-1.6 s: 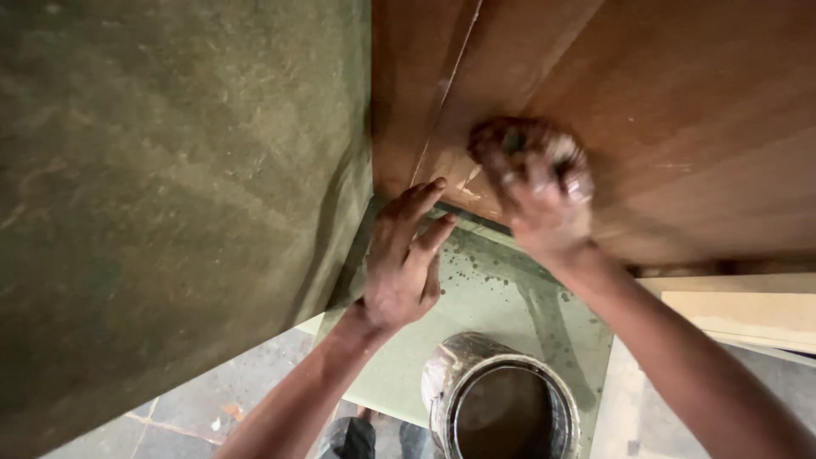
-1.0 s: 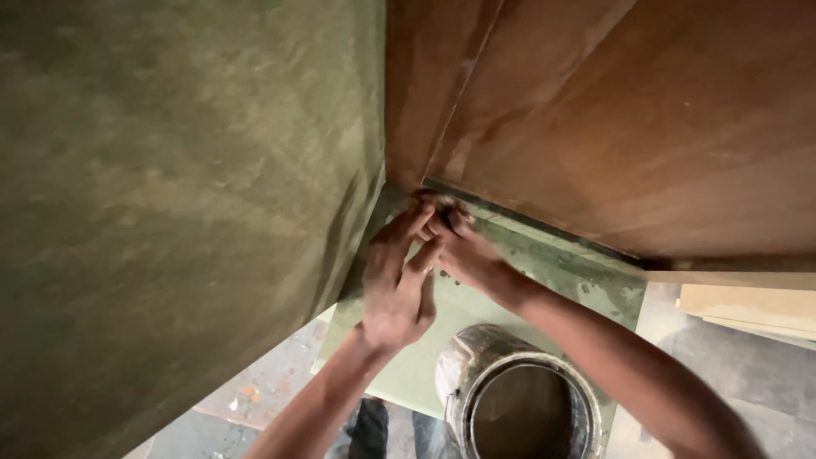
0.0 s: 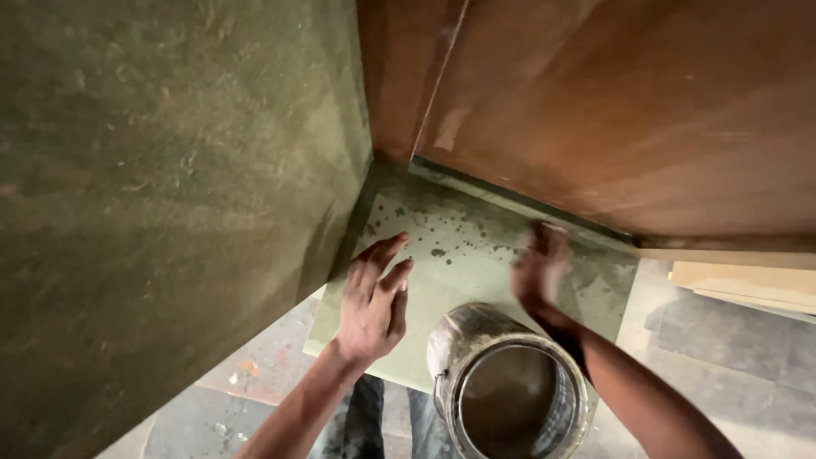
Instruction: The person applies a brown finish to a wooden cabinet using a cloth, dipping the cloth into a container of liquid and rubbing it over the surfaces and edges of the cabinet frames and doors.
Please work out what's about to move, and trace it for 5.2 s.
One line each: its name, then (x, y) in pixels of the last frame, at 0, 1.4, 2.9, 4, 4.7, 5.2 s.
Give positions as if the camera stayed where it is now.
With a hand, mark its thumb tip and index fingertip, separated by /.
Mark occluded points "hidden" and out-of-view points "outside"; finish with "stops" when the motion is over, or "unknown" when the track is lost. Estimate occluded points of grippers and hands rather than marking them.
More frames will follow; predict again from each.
stained multicolored cloth: (546, 240) (379, 174) (635, 316) (455, 221) (500, 368) (505, 432)
metal can of brown finish: (505, 386) (505, 386) (493, 376) (488, 389) (494, 400) (468, 392)
left hand: (400, 279)/(407, 264) (414, 298)/(417, 278) (422, 407)/(426, 391) (420, 411)/(424, 396) (432, 431)/(439, 406) (406, 422)/(418, 397)
right hand: (533, 235)/(530, 225) (408, 215)/(375, 189) (628, 330)/(656, 296) (472, 237)/(450, 209) (485, 383)/(482, 355) (529, 431)/(531, 415)

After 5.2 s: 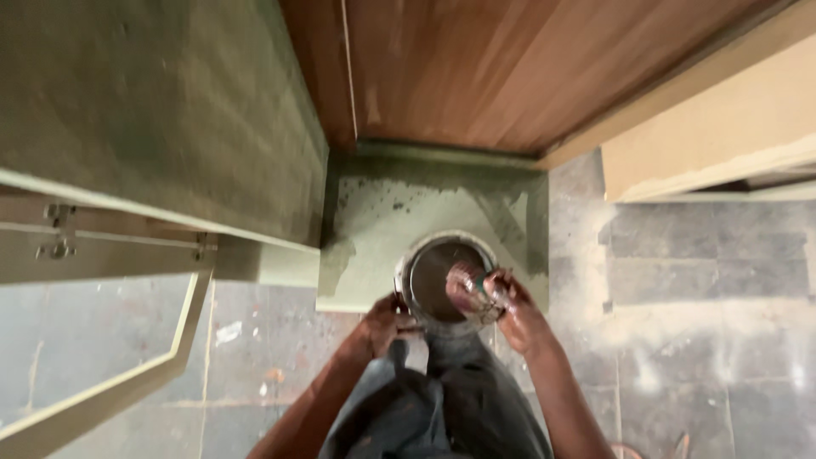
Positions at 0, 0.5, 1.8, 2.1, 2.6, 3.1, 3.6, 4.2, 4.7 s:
stained multicolored cloth: (473, 292) (461, 299) (425, 293) (306, 318) (341, 315) (373, 304) (406, 292) (489, 277) (496, 295)
metal can of brown finish: (445, 280) (440, 287) (262, 350) (295, 350) (295, 343) (326, 325) (275, 336) (167, 255) hidden
left hand: (411, 320)/(416, 303) (411, 332)/(414, 314) (247, 403)/(243, 373) (275, 394)/(277, 369) (280, 385)/(285, 361) (311, 365)/(315, 345) (258, 392)/(267, 365) (181, 289)/(186, 266) (212, 231)/(211, 219)
right hand: (486, 284)/(487, 278) (459, 307)/(453, 291) (443, 315)/(417, 271) (308, 344)/(291, 329) (338, 320)/(322, 303) (375, 296)/(366, 286) (433, 285)/(413, 269) (509, 275)/(494, 263) (504, 302)/(506, 289)

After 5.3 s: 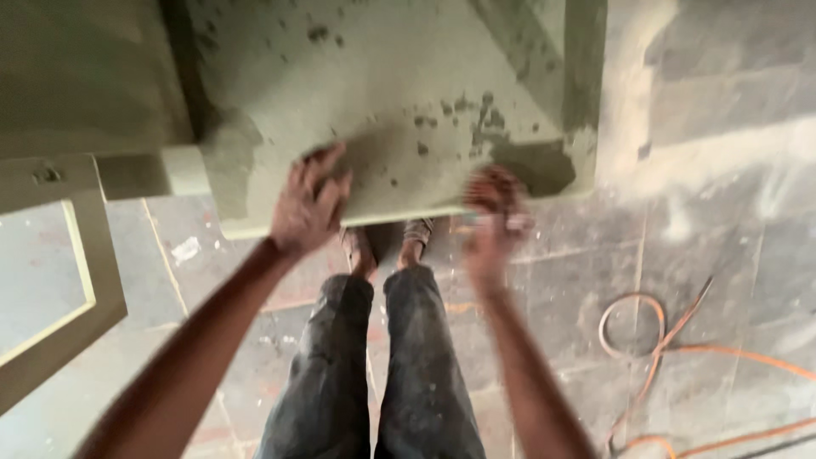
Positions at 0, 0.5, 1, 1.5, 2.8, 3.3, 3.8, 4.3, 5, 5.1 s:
stained multicolored cloth: (495, 196) (567, 197) (496, 190) (375, 182) (586, 208) (501, 210) (397, 216) (369, 222) (267, 227) (256, 216)
left hand: (342, 190)/(346, 175) (357, 169)/(353, 149) (322, 150)/(323, 132) (230, 139)/(233, 119) (438, 153)/(444, 125) (423, 154)/(426, 123) (407, 137)/(418, 105) (370, 133)/(382, 96) (332, 99)/(367, 103) (303, 80)/(347, 86)
right hand: (477, 217)/(481, 193) (556, 209)/(547, 199) (510, 199)/(493, 185) (344, 203)/(346, 189) (604, 214)/(599, 194) (520, 220)/(525, 199) (410, 213)/(406, 202) (378, 240)/(384, 213) (261, 253)/(258, 221) (248, 237)/(229, 204)

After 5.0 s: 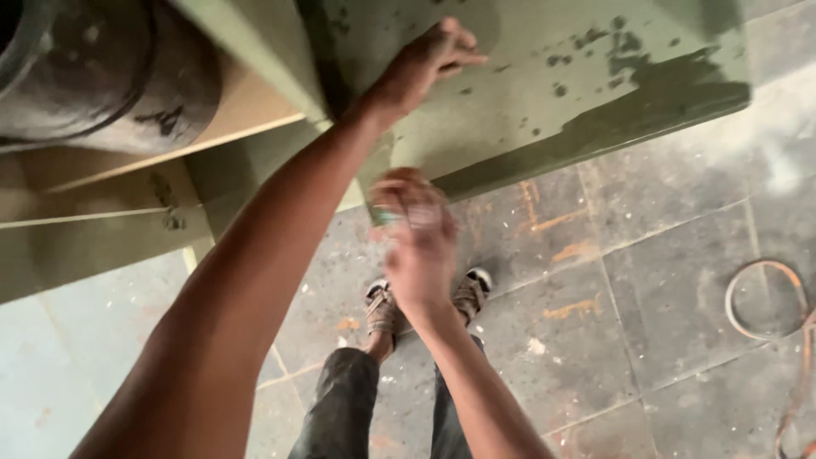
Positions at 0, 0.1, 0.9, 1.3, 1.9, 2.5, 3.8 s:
stained multicolored cloth: (403, 198) (387, 189) (423, 156) (356, 75) (371, 182) (755, 3) outside
left hand: (447, 30)/(473, 38) (419, 6)/(449, 22) outside (334, 202)/(353, 171) (273, 222)/(283, 184) (444, 137)/(442, 114) (509, 72)/(514, 43)
right hand: (399, 232)/(395, 190) (380, 219)/(361, 177) (425, 191)/(381, 157) (364, 110)/(328, 96) (394, 216)/(327, 201) (753, 45)/outside outside

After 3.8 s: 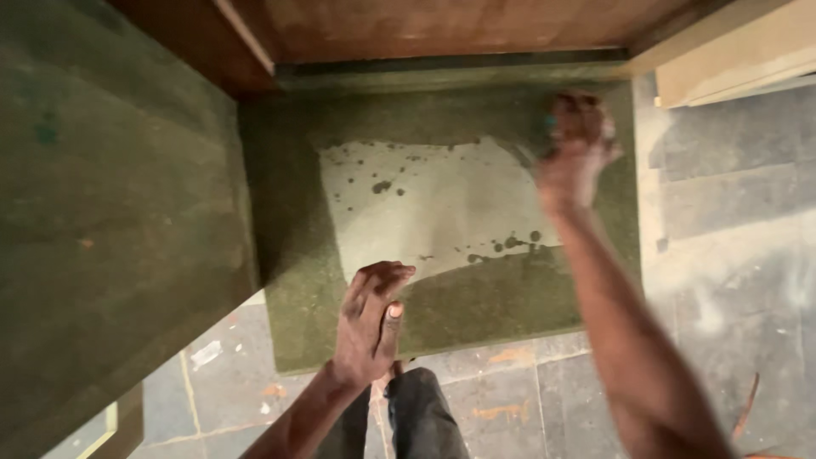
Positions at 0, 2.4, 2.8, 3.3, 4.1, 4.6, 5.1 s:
stained multicolored cloth: (578, 122) (444, 214) (505, 181) (347, 175) (426, 136) (309, 218) (550, 278)
left hand: (393, 302)/(406, 276) (326, 297)/(334, 271) (343, 265)/(338, 242) (324, 310)/(315, 290) (337, 330)/(330, 307) (318, 346)/(310, 323) (348, 353)/(344, 329)
right hand: (565, 157)/(560, 98) (429, 223)/(424, 186) (483, 190)/(468, 163) (381, 176)/(369, 159) (413, 162)/(397, 126) (329, 249)/(291, 202) (550, 310)/(531, 270)

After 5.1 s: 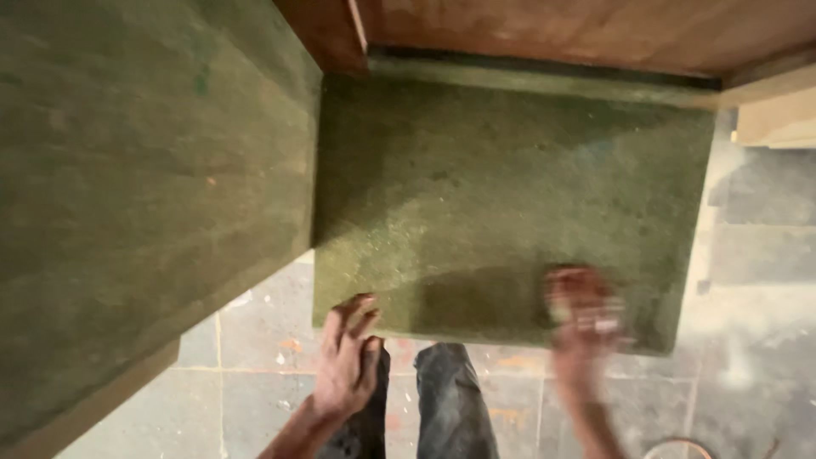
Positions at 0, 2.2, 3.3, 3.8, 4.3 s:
stained multicolored cloth: (580, 296) (689, 279) (742, 339) outside (23, 210)
left hand: (373, 335)/(374, 312) (439, 273)/(439, 248) outside outside outside
right hand: (574, 327)/(563, 285) (668, 296)/(673, 252) (767, 344)/(790, 308) outside (3, 235)/(19, 140)

